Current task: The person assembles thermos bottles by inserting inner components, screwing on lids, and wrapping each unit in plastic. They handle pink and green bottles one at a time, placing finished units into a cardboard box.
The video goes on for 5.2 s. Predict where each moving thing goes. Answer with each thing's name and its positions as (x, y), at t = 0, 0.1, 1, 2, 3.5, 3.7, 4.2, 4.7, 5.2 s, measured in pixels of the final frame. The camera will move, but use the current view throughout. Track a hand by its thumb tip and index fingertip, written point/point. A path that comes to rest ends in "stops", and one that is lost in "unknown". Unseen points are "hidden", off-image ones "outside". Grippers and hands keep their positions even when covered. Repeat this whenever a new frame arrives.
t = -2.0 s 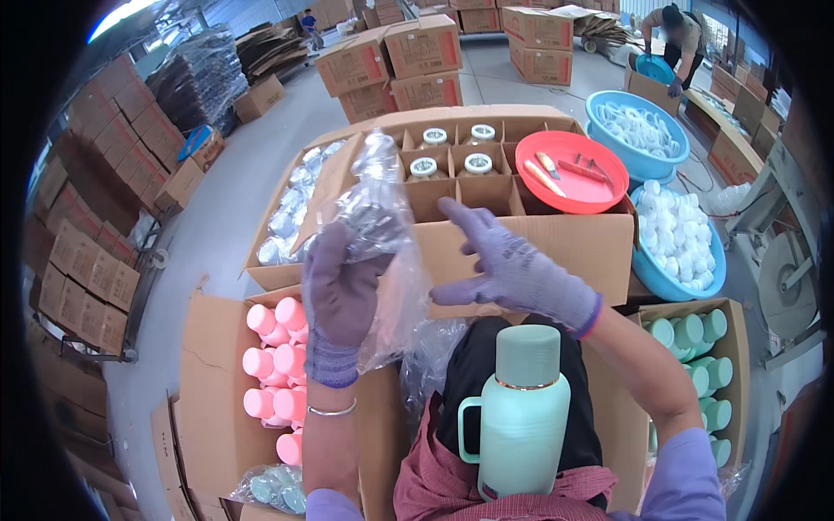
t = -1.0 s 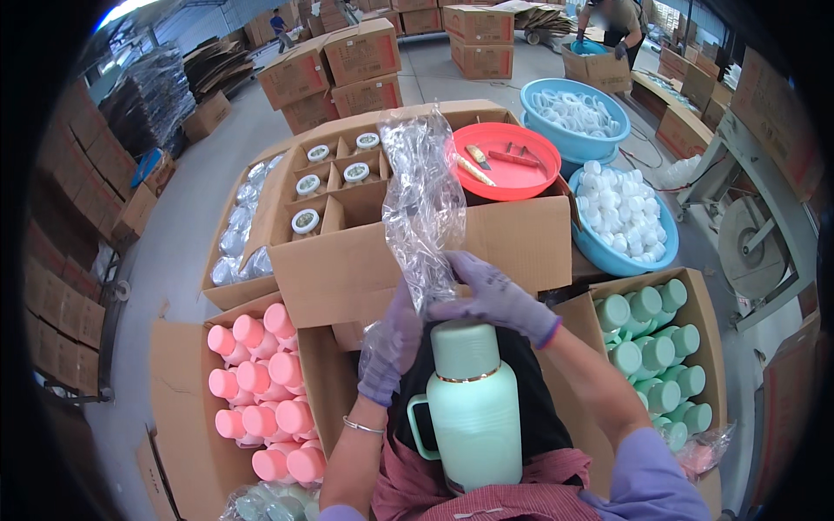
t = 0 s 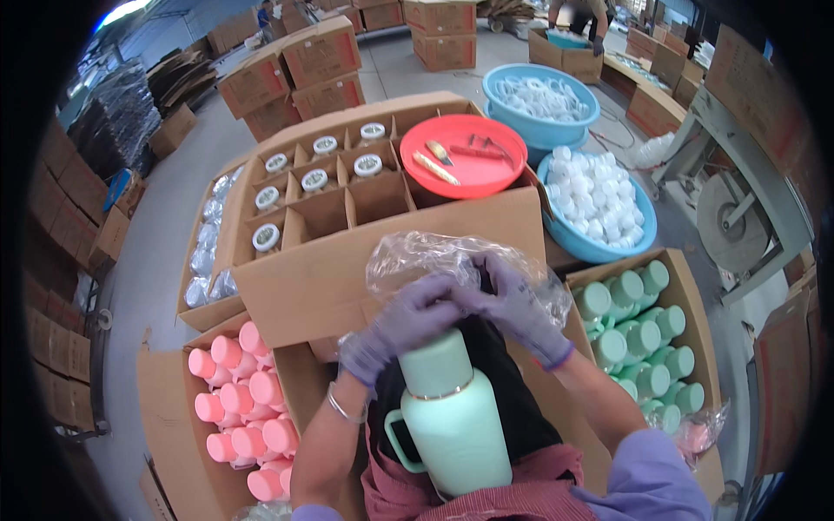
mint green thermos: (452, 419) (452, 419) (471, 422) (317, 487) hidden (251, 485) stops
clear plastic bag: (463, 264) (467, 284) (475, 401) (326, 491) hidden (246, 483) stops
pink thermos body: (279, 478) (279, 478) (279, 478) hidden (214, 451) (332, 362) (441, 321) (431, 333) (440, 366)
pink cup lid: (263, 483) (263, 483) (263, 483) hidden outside (343, 477) (385, 429) (393, 444) (405, 476)
pink base cap with black center: hidden hidden hidden hidden hidden (331, 247) (482, 211) (463, 227) (446, 273)
left hand: (453, 305)/(458, 291) (424, 301)/(440, 291) (375, 454)/(373, 435) outside/(340, 512) outside/(177, 509) (354, 498)/(269, 478) (417, 446)/(341, 415) (414, 446)/(361, 442) (392, 474)/(390, 450)
right hand: (457, 298)/(463, 270) (473, 295)/(473, 284) (528, 488)/(523, 479) (414, 503)/(385, 488) (287, 369)/(283, 364) (395, 256)/(351, 265) (529, 238)/(500, 238) (494, 226)/(473, 237) (495, 263)/(489, 288)

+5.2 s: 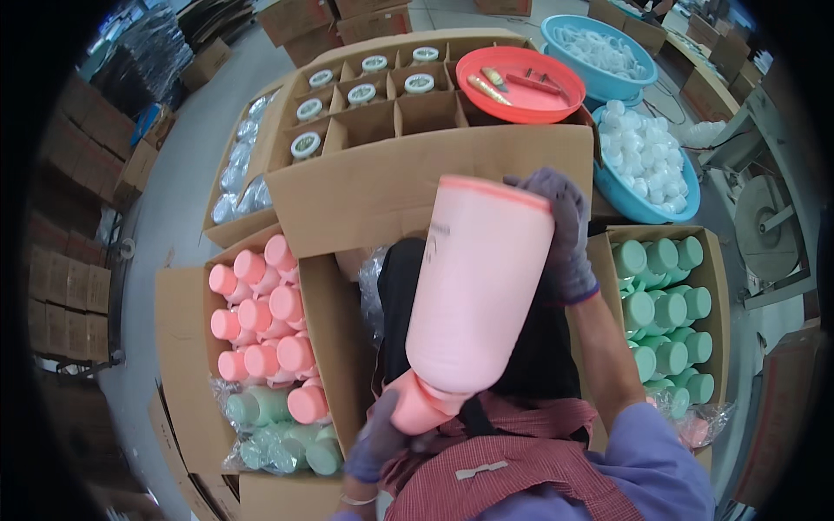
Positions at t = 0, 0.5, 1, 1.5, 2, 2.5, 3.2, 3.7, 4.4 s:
pink thermos body: (478, 287) (465, 362) (476, 347) (473, 340) (473, 340) (473, 340) (473, 340) (477, 356) (475, 351)
pink cup lid: (420, 405) (475, 78) (528, 54) stops
pink base cap with black center: (496, 190) (438, 299) (473, 289) (474, 280) (466, 246) (293, 233) (274, 191) (413, 277) (468, 276)
silver glass thermos liner: (305, 147) (305, 147) (305, 147) (305, 147) (305, 147) (305, 147) (337, 139) (471, 263) hidden
left hand: (408, 400)/(409, 375) (466, 79)/(455, 74) (451, 267)/(470, 247) (350, 281)/(381, 257) (440, 261)/(442, 227) (295, 243)/(278, 231) (293, 183)/(317, 146) (399, 285)/(415, 251) (440, 294)/(454, 266)
right hand: (550, 185)/(540, 211) (462, 341)/(462, 309) (484, 321)/(499, 301) (538, 266)/(534, 236) (494, 233)/(483, 203) (320, 160)/(324, 146) (368, 190)/(336, 135) (481, 271)/(466, 221) (513, 235)/(489, 231)

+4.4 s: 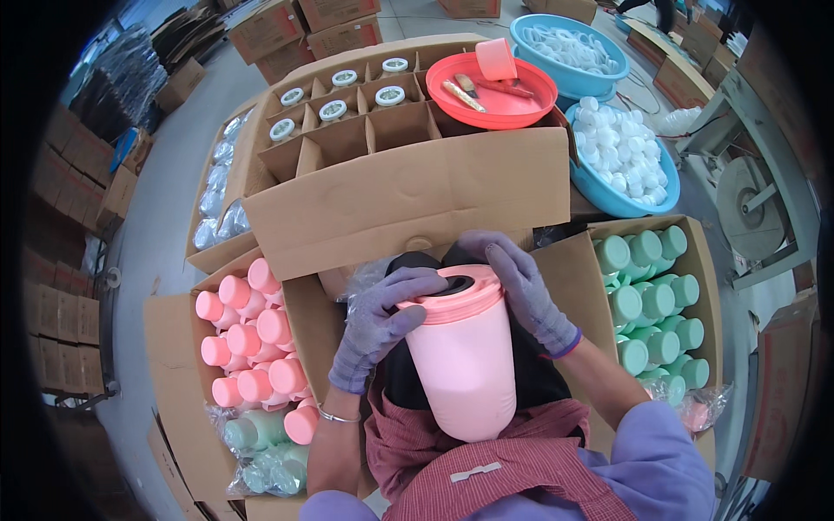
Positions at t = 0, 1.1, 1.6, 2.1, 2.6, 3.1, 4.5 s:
pink thermos body: (463, 365) (544, 401) (542, 365) (529, 330) (529, 360) (509, 396) (381, 280)
pink base cap with black center: (450, 289) (611, 358) (608, 339) (605, 308) (554, 299) (532, 358) hidden
left hand: (422, 312)/(435, 281) (484, 387)/(480, 367) (476, 350)/(493, 336) (477, 343)/(491, 327) (450, 348)/(458, 335) (459, 386)/(465, 367) (370, 347)/(367, 357)
right hand: (492, 245)/(467, 243) (603, 337)/(590, 318) (602, 291)/(574, 275) (580, 257)/(551, 267) (573, 286)/(560, 268) (545, 369)/(546, 350) (501, 271)/(518, 267)

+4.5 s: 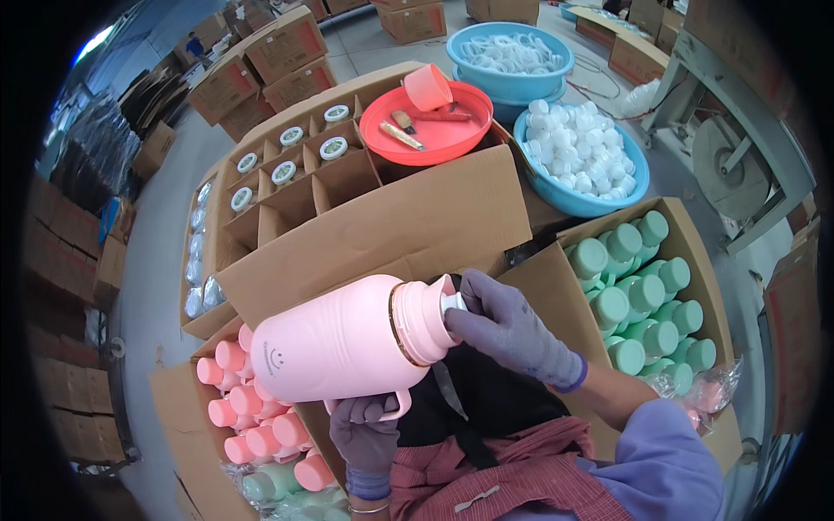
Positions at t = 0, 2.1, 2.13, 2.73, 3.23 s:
pink thermos body: (345, 341) (417, 437) (412, 438) (428, 438) (428, 438)
pink cup lid: (427, 87) (383, 366) (377, 368) (386, 363) (386, 363)
clear plastic bag: hidden (351, 352) (352, 354) (303, 247) (311, 223)
left hand: (348, 404)/(346, 414) (347, 386)/(336, 377) (353, 382)/(339, 374) (175, 321)/(196, 265) (300, 263)/(297, 250)
right hand: (446, 321)/(467, 311) (397, 325)/(392, 315) (386, 325)/(384, 316) (283, 183)/(289, 180) (326, 270)/(312, 179)

